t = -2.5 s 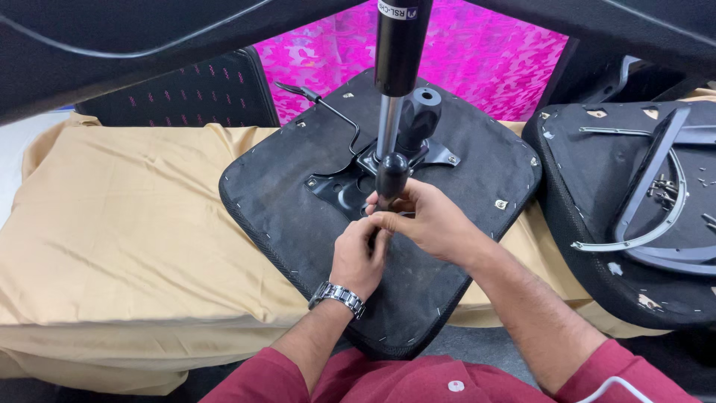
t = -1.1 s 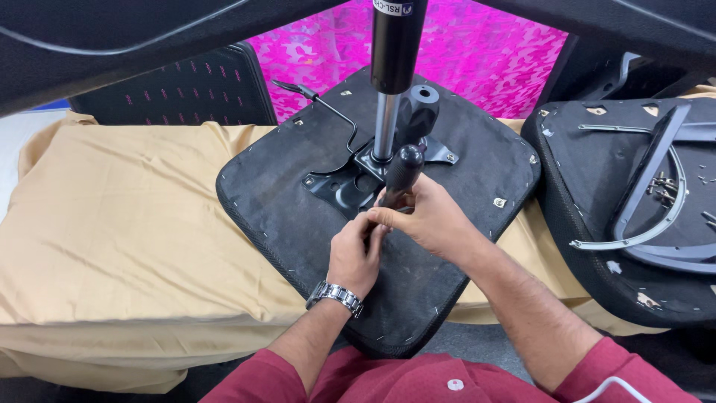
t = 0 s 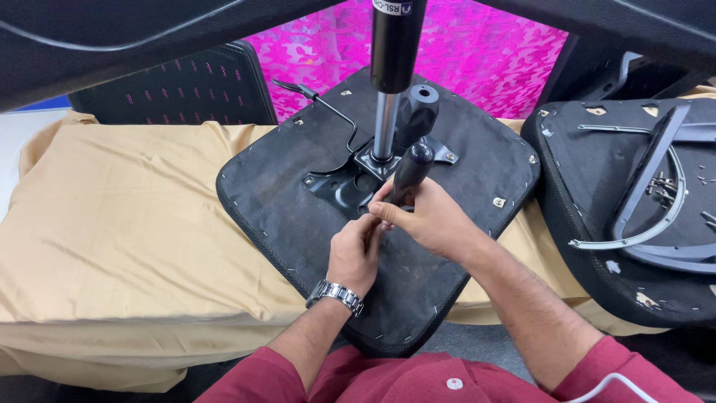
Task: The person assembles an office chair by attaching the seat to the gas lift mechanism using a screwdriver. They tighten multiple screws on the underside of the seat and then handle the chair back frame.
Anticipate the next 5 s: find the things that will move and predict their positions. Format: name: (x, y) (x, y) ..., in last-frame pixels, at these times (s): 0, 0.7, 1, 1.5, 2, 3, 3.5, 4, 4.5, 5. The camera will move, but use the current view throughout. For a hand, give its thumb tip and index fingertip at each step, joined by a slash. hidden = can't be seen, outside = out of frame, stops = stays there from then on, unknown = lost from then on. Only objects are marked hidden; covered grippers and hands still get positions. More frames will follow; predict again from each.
black-handled screwdriver: (399, 188) (397, 190) (396, 189) (386, 194) stops

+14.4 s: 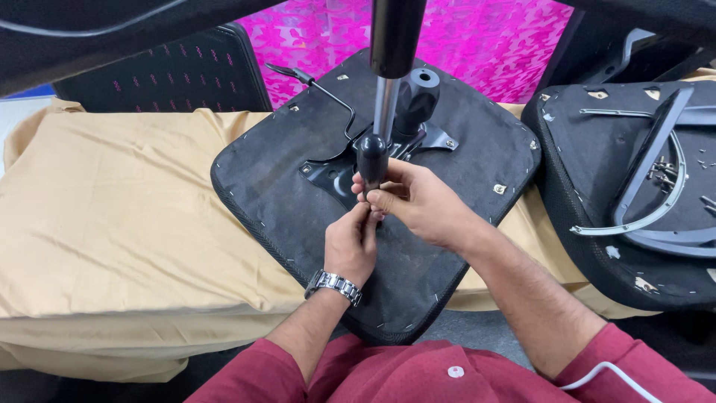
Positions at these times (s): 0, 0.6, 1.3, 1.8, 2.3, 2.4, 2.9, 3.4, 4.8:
right hand: (370, 199)/(359, 181) (360, 196)/(370, 174) (367, 202)/(359, 184) (361, 200)/(369, 181) (355, 204)/(361, 196) (366, 207)/(356, 186) (371, 199)/(358, 180) (362, 204)/(368, 182) (368, 207)/(362, 184)

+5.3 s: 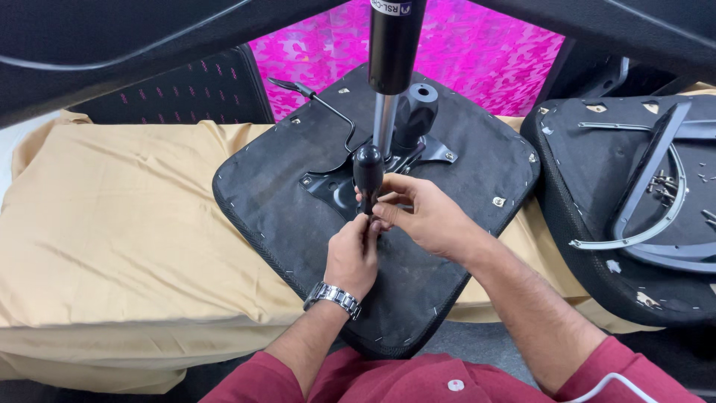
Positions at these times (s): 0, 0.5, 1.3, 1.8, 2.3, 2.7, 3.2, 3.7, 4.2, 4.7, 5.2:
black-handled screwdriver: (368, 187) (368, 198) (377, 185) (374, 180) (382, 187) (390, 186) (378, 178) (377, 183) (378, 184) (385, 180) (386, 180)
right hand: (373, 213)/(363, 197) (362, 221)/(356, 202) (370, 211)/(367, 191) (367, 207)/(377, 187) (360, 210)/(358, 198) (368, 208)/(368, 188) (373, 207)/(362, 187) (366, 207)/(357, 192) (367, 210)/(371, 190) (366, 206)/(374, 188) (365, 208)/(365, 185)

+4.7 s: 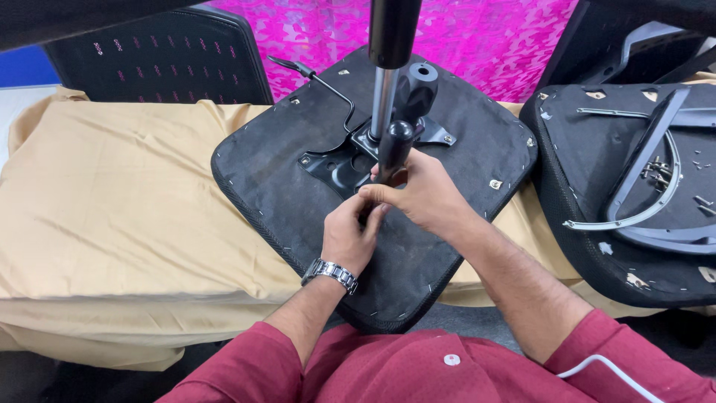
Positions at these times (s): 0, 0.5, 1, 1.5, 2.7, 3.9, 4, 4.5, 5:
black-handled screwdriver: (388, 167) (389, 167) (377, 164) (377, 164) (377, 172) (405, 171) (417, 177) (484, 265) (472, 293)
left hand: (383, 208)/(377, 203) (378, 204)/(379, 199) (378, 201)/(379, 194) (378, 199)/(379, 199) (377, 201)/(376, 198) (385, 209)/(384, 198) (388, 211)/(387, 196) (372, 292)/(378, 265) (326, 265)/(322, 241)
right hand: (367, 192)/(377, 174) (367, 193)/(368, 171) (375, 190)/(364, 168) (367, 188)/(361, 173) (368, 199)/(365, 165) (370, 185)/(381, 184) (384, 176)/(388, 181) (464, 273)/(458, 265) (455, 295)/(461, 271)

